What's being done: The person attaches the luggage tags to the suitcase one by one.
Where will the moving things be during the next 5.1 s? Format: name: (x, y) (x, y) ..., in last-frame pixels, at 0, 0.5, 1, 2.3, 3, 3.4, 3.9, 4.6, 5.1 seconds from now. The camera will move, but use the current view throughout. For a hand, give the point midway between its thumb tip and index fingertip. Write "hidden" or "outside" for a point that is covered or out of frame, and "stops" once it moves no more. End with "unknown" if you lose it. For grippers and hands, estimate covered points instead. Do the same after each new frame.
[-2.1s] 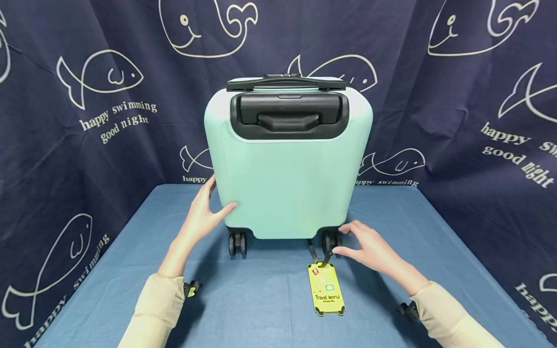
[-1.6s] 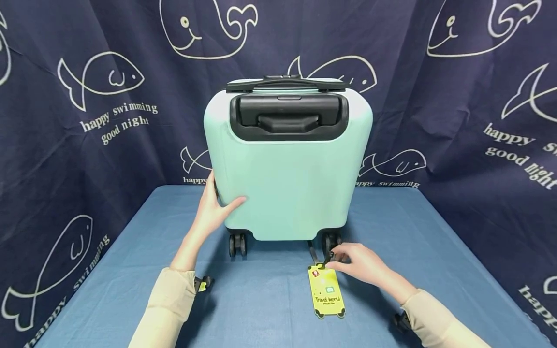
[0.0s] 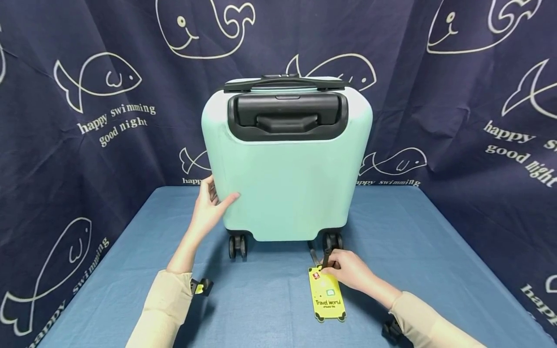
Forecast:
yellow luggage tag with black strap: (326, 294) (328, 295) (328, 289) (330, 287) (334, 280) (339, 273) (350, 260) (346, 242) (340, 227)
right hand: (330, 273) (331, 271) (333, 266) (335, 266) (339, 262) (344, 252) (356, 237) (355, 220) (350, 204)

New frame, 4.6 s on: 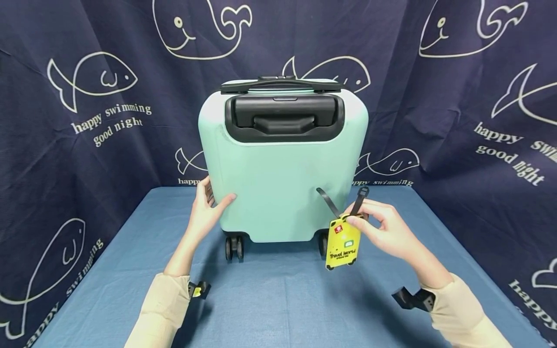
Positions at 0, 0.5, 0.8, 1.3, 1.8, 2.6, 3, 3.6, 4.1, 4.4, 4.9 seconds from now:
yellow luggage tag with black strap: (343, 242) (337, 226) (335, 217) (336, 207) (337, 192) (346, 155) (339, 141) (326, 124) (319, 120) (315, 116) (314, 116)
right hand: (351, 220) (346, 204) (345, 195) (348, 181) (347, 162) (354, 121) (343, 103) (327, 89) (320, 86) (317, 84) (312, 84)

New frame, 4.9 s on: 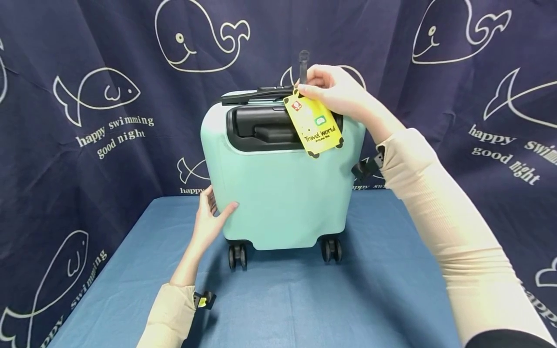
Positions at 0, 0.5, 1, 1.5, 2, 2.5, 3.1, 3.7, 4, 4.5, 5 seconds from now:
left hand: (229, 193) (230, 193) (230, 193) (229, 193) (229, 193) (229, 196) (227, 196) (214, 185) (209, 177) (201, 155) (196, 133)

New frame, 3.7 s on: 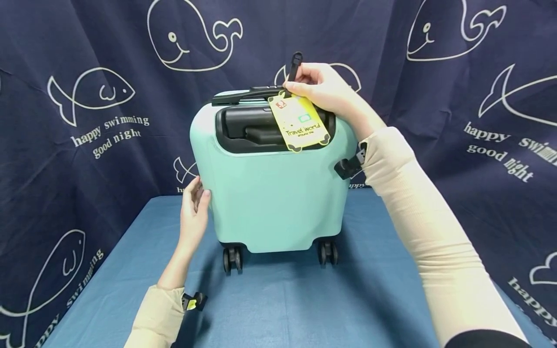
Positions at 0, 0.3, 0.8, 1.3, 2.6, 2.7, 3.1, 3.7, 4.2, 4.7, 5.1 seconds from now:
left hand: (207, 184) (202, 177) (194, 155) (188, 134) (221, 82) (225, 80) (239, 68) (262, 58) (265, 74) (265, 79) (266, 80)

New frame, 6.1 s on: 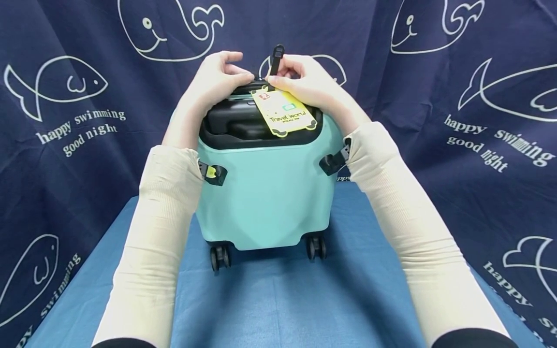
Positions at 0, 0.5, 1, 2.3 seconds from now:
yellow luggage tag with black strap: (283, 110) (282, 111) (278, 108) (272, 107)

